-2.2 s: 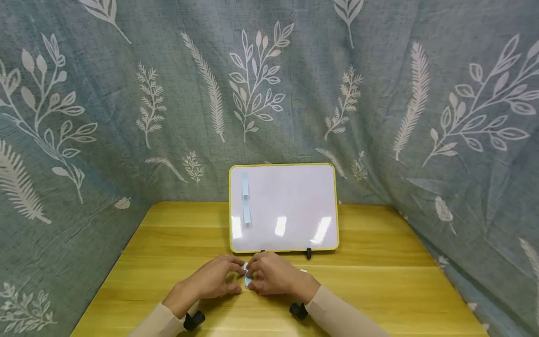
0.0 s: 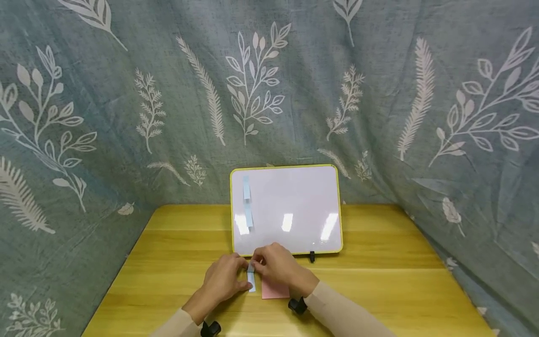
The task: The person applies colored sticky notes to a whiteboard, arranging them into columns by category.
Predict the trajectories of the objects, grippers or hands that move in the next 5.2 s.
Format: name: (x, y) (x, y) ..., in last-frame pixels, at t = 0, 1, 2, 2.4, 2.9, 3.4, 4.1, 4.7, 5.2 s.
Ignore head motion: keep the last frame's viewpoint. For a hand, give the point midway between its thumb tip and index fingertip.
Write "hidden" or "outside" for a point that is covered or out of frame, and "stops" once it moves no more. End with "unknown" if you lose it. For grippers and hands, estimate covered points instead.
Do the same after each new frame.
narrow blue sticky note: (251, 268) (254, 257) (262, 242) (262, 242) (255, 236) (254, 234) (250, 235) stops
left hand: (257, 274) (258, 272) (259, 274) (259, 269) (256, 251) (248, 228) (243, 217) stops
right hand: (259, 261) (262, 248) (269, 239) (270, 241) (266, 242) (264, 241) (258, 241) stops

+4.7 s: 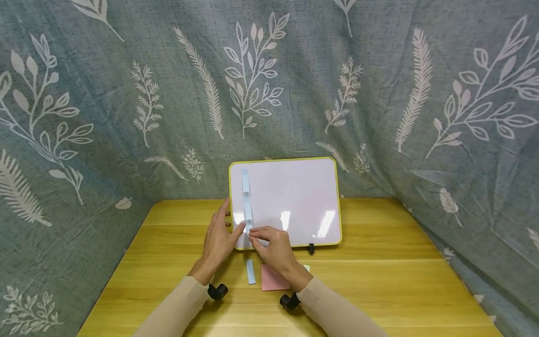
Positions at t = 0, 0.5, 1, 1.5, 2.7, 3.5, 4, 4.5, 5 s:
left hand: (244, 209) (244, 208) (246, 208) (247, 207) (248, 203) (245, 205) (244, 208) (245, 213) (254, 230)
right hand: (256, 234) (256, 233) (256, 234) (256, 236) (256, 239) (257, 242) (266, 241) (274, 248) (278, 258)

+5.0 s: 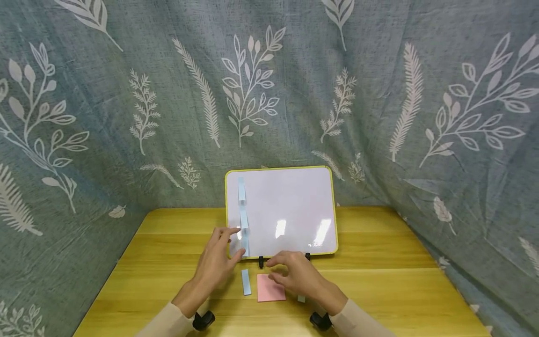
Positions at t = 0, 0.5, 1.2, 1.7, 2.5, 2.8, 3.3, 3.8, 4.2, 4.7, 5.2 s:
square pink sticky note: (271, 287) (271, 287) (271, 287) (271, 287) (271, 287) (267, 288) (266, 285) (265, 283) (266, 283) (267, 283) (269, 275)
left hand: (249, 238) (265, 264) (271, 284) (271, 288) (272, 290) (271, 287) (272, 284) stops
right hand: (274, 267) (277, 275) (277, 284) (276, 289) (277, 289) (277, 287) (274, 284) (274, 283) (273, 285) (275, 282) (278, 268)

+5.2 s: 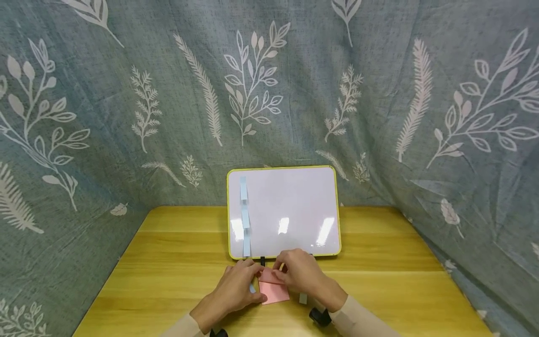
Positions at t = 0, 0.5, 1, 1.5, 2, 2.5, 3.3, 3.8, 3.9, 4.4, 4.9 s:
square pink sticky note: (271, 276) (275, 268) (278, 261) (286, 232) (288, 209) (284, 188) (274, 181) stops
left hand: (272, 283) (272, 280) (271, 277) (273, 281) (275, 278) (268, 217) (265, 172) (269, 173) stops
right hand: (280, 269) (284, 257) (287, 249) (295, 228) (301, 210) (297, 195) (282, 186) stops

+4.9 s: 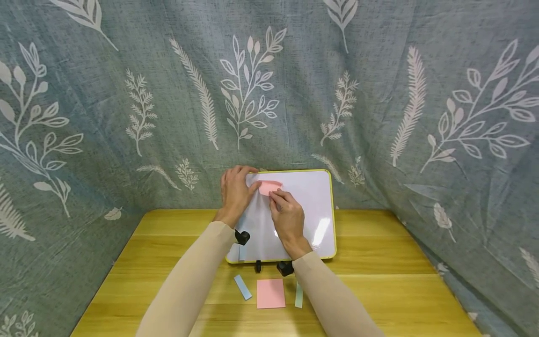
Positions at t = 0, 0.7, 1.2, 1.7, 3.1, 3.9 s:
left hand: (265, 176) (266, 175) (266, 175) (266, 175) (257, 182) (262, 222)
right hand: (276, 194) (268, 195) (266, 198) (274, 195) (294, 201) (294, 226)

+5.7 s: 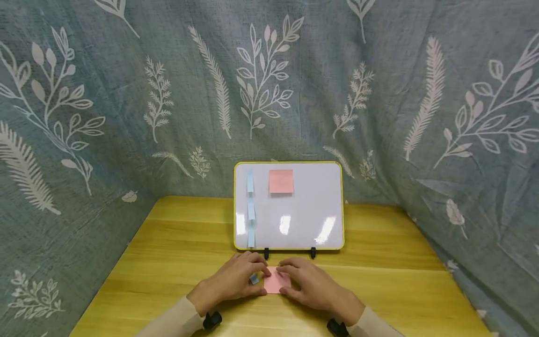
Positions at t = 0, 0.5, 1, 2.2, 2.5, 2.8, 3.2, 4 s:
square pink sticky note: (276, 280) (276, 280) (276, 280) (273, 276) (274, 273) (275, 274) (276, 274) (284, 269)
right hand: (285, 275) (283, 280) (283, 279) (280, 276) (283, 275) (284, 275) (286, 272) (295, 260)

